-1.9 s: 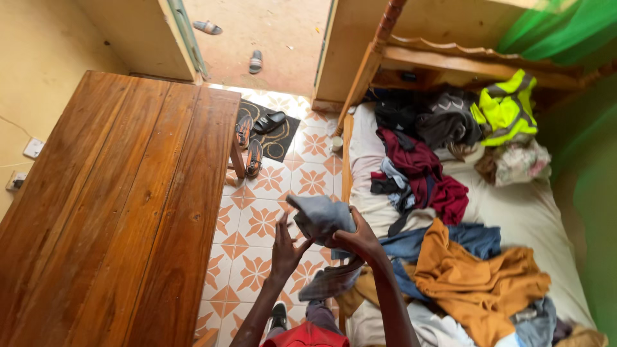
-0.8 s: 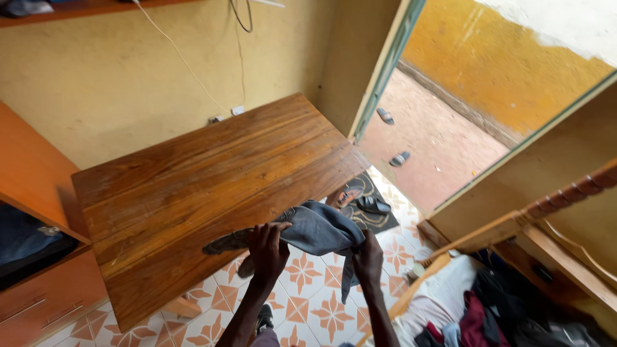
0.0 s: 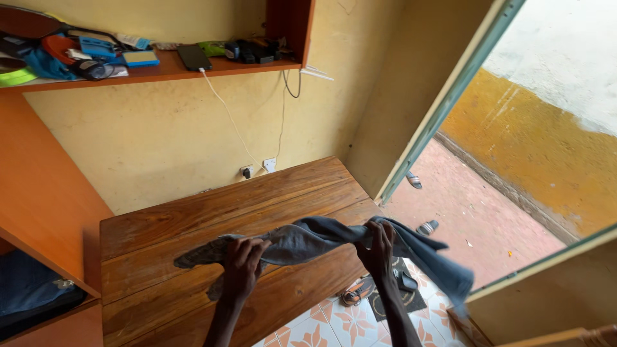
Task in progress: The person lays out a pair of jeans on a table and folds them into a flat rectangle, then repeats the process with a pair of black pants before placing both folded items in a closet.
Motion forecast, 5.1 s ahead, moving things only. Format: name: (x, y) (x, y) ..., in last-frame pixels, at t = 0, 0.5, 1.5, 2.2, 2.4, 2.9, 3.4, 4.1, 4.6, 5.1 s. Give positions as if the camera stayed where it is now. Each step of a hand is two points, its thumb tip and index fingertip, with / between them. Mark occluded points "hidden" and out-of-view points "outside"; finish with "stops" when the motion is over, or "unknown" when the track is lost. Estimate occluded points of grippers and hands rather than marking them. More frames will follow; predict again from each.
light blue jeans: (308, 239) (247, 250) (247, 253) (243, 262) (242, 260) (224, 257) (229, 260) stops
left hand: (257, 251)/(267, 240) (213, 258)/(224, 249) (204, 269)/(189, 258) (188, 293)/(164, 297) (183, 274)/(159, 275) (153, 286)/(145, 294) (144, 286)/(133, 294) (160, 298)/(149, 297) (168, 297)/(160, 286) (157, 309)/(159, 296)
right hand: (356, 239)/(367, 224) (286, 234)/(296, 220) (267, 205)/(267, 191) (225, 218)/(225, 209) (223, 210)/(225, 208) (221, 193)/(221, 193) (216, 254)/(202, 237) (222, 281)/(208, 271) (220, 288)/(207, 271) (219, 286)/(206, 271)

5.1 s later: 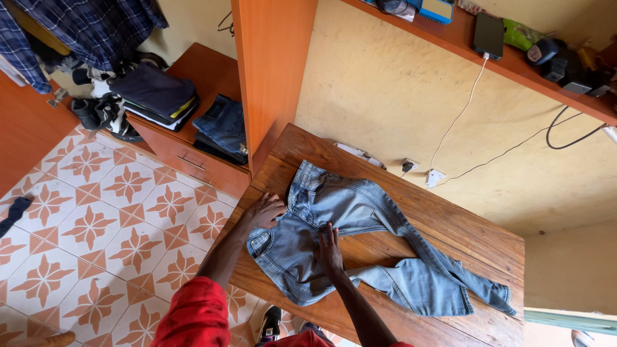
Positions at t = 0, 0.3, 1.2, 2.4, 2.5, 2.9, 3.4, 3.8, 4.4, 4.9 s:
light blue jeans: (339, 239) (340, 238) (333, 234) (339, 239) (343, 241) (345, 238) (344, 243) (344, 243) (349, 215) (361, 217)
left hand: (270, 221)/(277, 213) (274, 223)/(278, 216) (252, 219)/(249, 207) (342, 233)/(339, 211) (342, 232)/(338, 212) (339, 227)/(338, 215) (330, 231)/(333, 222) (334, 232)/(340, 220) (402, 225)/(422, 210) (416, 200)/(419, 195)
right hand: (316, 249)/(318, 229) (317, 249)/(318, 229) (330, 263)/(332, 250) (399, 290)/(404, 293) (396, 303)/(407, 296) (432, 295)/(435, 289) (444, 270)/(449, 276) (436, 268)/(444, 264) (473, 252)/(468, 256) (501, 223)/(501, 225)

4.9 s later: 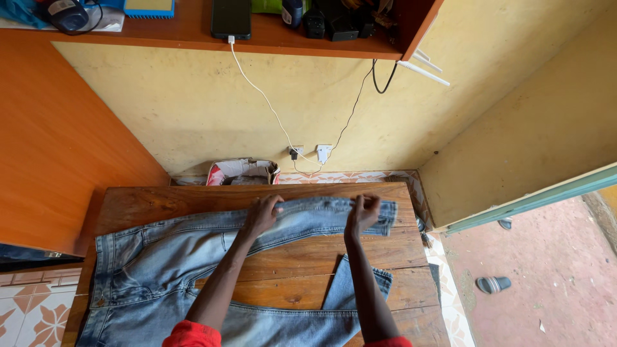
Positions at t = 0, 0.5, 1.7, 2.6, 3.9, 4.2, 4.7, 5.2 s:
light blue jeans: (222, 265) (221, 268) (221, 302) (209, 307) (210, 295) (218, 298) (223, 298) (223, 301)
left hand: (281, 209)/(282, 202) (255, 225)/(249, 214) (206, 343)/(197, 322) outside/(178, 328) (301, 334)/(299, 306) (308, 344)/(304, 311) (309, 346)/(306, 314) outside/(307, 323)
right hand: (361, 196)/(363, 198) (312, 247)/(314, 232) (347, 320)/(357, 321) (326, 324)/(319, 318) (351, 332)/(355, 326) (393, 330)/(399, 319) (394, 340)/(409, 333) (361, 322)/(370, 303)

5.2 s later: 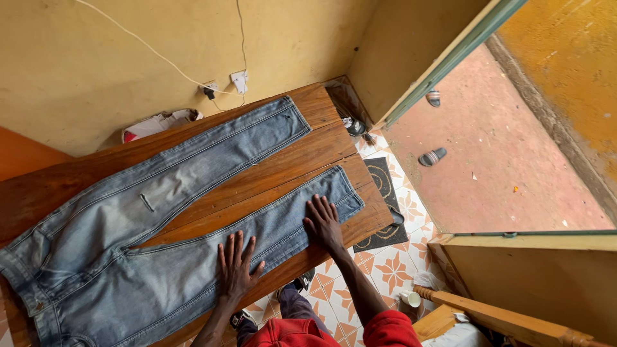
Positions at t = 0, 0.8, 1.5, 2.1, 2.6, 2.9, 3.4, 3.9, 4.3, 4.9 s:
left hand: (263, 261)/(252, 235) (287, 241)/(277, 218) (287, 240)/(275, 218) (172, 271)/(159, 254) (124, 296)/(107, 279) (108, 301)/(92, 286) (98, 302)/(89, 290) (96, 248)/(74, 235) (101, 245)/(53, 230) (123, 249)/(68, 221)
right hand: (306, 219)/(310, 201) (291, 220)/(290, 200) (307, 204)/(315, 185) (243, 250)/(237, 233) (236, 253)/(233, 232) (231, 248)/(235, 227) (227, 234)/(239, 225) (125, 250)/(116, 230) (112, 249)/(107, 227) (122, 210)/(120, 189)

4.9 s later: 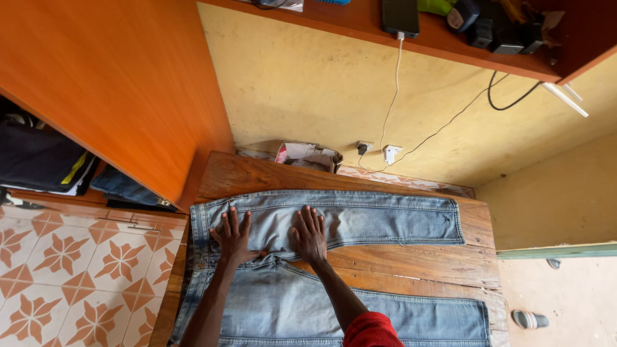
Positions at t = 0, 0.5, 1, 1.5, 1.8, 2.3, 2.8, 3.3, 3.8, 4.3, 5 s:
light blue jeans: (313, 272) (313, 272) (313, 272) (313, 272) (313, 272) (313, 272) (313, 272) (313, 272) (313, 272) (307, 267) (316, 310)
left hand: (268, 256)/(248, 211) (272, 230)/(261, 206) (337, 231)/(327, 209) (364, 222)/(356, 202) (370, 221)/(361, 201) unknown
right hand: (293, 228)/(299, 209) (320, 216)/(325, 203) (355, 212)/(360, 194) (366, 210)/(367, 194) (394, 209)/(395, 193) (438, 206)/(444, 192) (438, 206)/(447, 191) (400, 200)/(411, 187) (299, 202)/(312, 185) (294, 205)/(300, 203) (317, 317)/(314, 312)

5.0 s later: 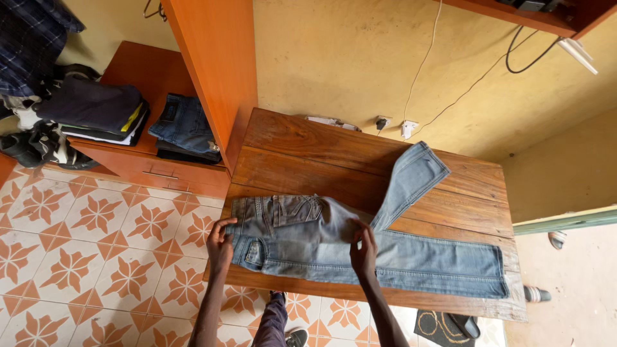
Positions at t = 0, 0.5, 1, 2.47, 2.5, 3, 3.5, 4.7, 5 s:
light blue jeans: (352, 239) (354, 243) (356, 242) (359, 245) (361, 246) (360, 243) (357, 244) (362, 250) (362, 250)
left hand: (232, 236)/(235, 220) (246, 231)/(229, 229) (251, 225)/(232, 217) (251, 225)/(230, 213) (250, 225)/(230, 214) (241, 223)/(226, 216) (281, 225)/(275, 206) (391, 281)/(391, 261) (383, 285)/(389, 270)
right hand: (357, 237)/(356, 231) (345, 272)/(343, 269) (357, 229)/(381, 219) (322, 196)/(327, 202) (322, 196)/(326, 202) (320, 194)/(325, 198) (295, 225)/(301, 208) (452, 236)/(455, 239) (467, 279)/(469, 278)

